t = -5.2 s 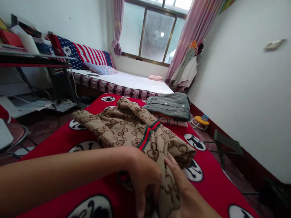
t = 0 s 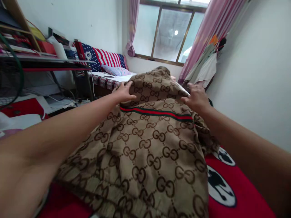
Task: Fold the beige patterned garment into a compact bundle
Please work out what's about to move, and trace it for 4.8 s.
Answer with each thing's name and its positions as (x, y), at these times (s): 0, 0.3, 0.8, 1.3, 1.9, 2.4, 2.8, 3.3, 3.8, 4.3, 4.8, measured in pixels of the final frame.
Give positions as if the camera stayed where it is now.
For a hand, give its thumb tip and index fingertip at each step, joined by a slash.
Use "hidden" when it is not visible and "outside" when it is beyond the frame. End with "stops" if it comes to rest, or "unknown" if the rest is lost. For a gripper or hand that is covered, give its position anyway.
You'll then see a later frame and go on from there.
beige patterned jacket with red and green stripe: (145, 139) (144, 148) (145, 147) (146, 167) (150, 153) (148, 151) (143, 149) (140, 149) (138, 148) (142, 150) (138, 148)
left hand: (135, 98)/(132, 83) (116, 135)/(123, 127) (85, 150)/(99, 144) (84, 175)/(89, 181) (152, 136)/(149, 127) (149, 130)/(146, 121) (134, 116)/(131, 110) (117, 102)/(113, 97) (115, 91)/(105, 89) (144, 124)/(141, 118) (144, 124)/(140, 117)
right hand: (181, 96)/(186, 85) (190, 154)/(179, 149) (188, 191)/(178, 178) outside (185, 127)/(182, 126) (159, 136)/(157, 132) (158, 137)/(155, 133) (159, 136)/(156, 133) (160, 136)/(157, 134) (160, 136)/(157, 134) (174, 126)/(178, 116)

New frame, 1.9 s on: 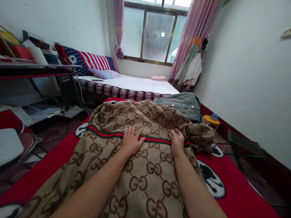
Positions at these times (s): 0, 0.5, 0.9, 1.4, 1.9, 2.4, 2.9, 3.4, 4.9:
beige patterned jacket with red and green stripe: (143, 156) (141, 155) (136, 153) (133, 153) (130, 153) (135, 154) (131, 153) (134, 153) (134, 157)
left hand: (144, 138)/(141, 129) (141, 132)/(137, 124) (125, 119)/(122, 114) (106, 107)/(101, 102) (102, 96)/(91, 94) (136, 127)/(132, 121) (135, 127)/(131, 121) (135, 127)/(131, 121) (119, 116)/(118, 114)
right hand: (175, 126)/(173, 125) (151, 138)/(148, 134) (150, 139)/(147, 135) (151, 138)/(148, 135) (152, 137)/(148, 136) (152, 138)/(149, 136) (165, 127)/(168, 116) (168, 111)/(169, 107) (135, 146)/(138, 135)

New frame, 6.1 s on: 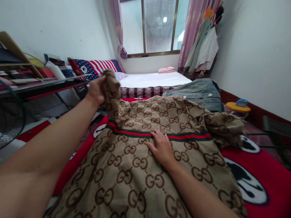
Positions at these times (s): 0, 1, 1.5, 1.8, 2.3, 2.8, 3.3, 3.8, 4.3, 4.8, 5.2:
beige patterned jacket with red and green stripe: (148, 154) (154, 163) (172, 155) (169, 152) (167, 146) (168, 149) (168, 147) (167, 143) (164, 141) (166, 143) (172, 147)
right hand: (150, 142)/(150, 132) (150, 115)/(150, 111) (158, 123)/(156, 120) (161, 123)/(158, 121) (158, 107)/(162, 106) (198, 113)/(206, 113) (166, 110)/(168, 108) (148, 104)/(150, 103) (147, 98)/(149, 98) (141, 106)/(141, 102) (139, 117)/(140, 114)

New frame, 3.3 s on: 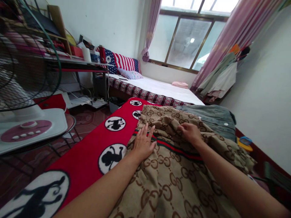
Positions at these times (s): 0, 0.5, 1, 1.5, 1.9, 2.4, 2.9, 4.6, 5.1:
beige patterned jacket with red and green stripe: (175, 160) (174, 156) (173, 153) (173, 156) (177, 161) (175, 180) (180, 187) (182, 172) (178, 162)
left hand: (155, 142)/(154, 127) (159, 145)/(157, 133) (158, 140)/(157, 125) (161, 147)/(156, 134) (160, 146)/(156, 135) (160, 146)/(156, 135) (163, 146)/(156, 141) unknown
right hand: (181, 124)/(182, 122) (164, 112)/(165, 112) (166, 107)/(167, 106) (155, 112)/(156, 108) (151, 121)/(151, 118) outside outside (148, 184)/(146, 184) (160, 188)/(156, 173)

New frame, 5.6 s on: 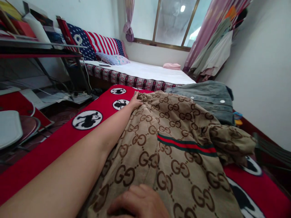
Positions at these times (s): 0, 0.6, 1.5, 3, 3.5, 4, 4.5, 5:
beige patterned jacket with red and green stripe: (166, 154) (163, 197) (156, 192) (168, 164) (157, 185) (156, 181) (149, 192) (137, 165)
left hand: (145, 104)/(140, 93) (138, 179)/(150, 170) (99, 194)/(107, 203) (151, 149)/(147, 131) (132, 137)/(131, 122) (138, 138)/(148, 121) (135, 88)/(141, 92) (153, 123)/(155, 121)

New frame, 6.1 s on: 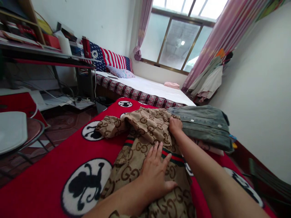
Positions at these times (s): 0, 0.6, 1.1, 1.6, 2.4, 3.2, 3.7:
beige patterned jacket with red and green stripe: (150, 154) (148, 165) (144, 167) (149, 184) outside (153, 170) (147, 166)
left hand: (178, 186)/(172, 154) (156, 150)/(159, 149) (124, 116)/(126, 114) (151, 204)/(157, 166) unknown
right hand: (172, 121)/(171, 120) (160, 135)/(160, 129) (158, 140)/(157, 135) (181, 137)/(169, 132) outside/(191, 203) (178, 134)/(180, 122) (152, 127)/(154, 121)

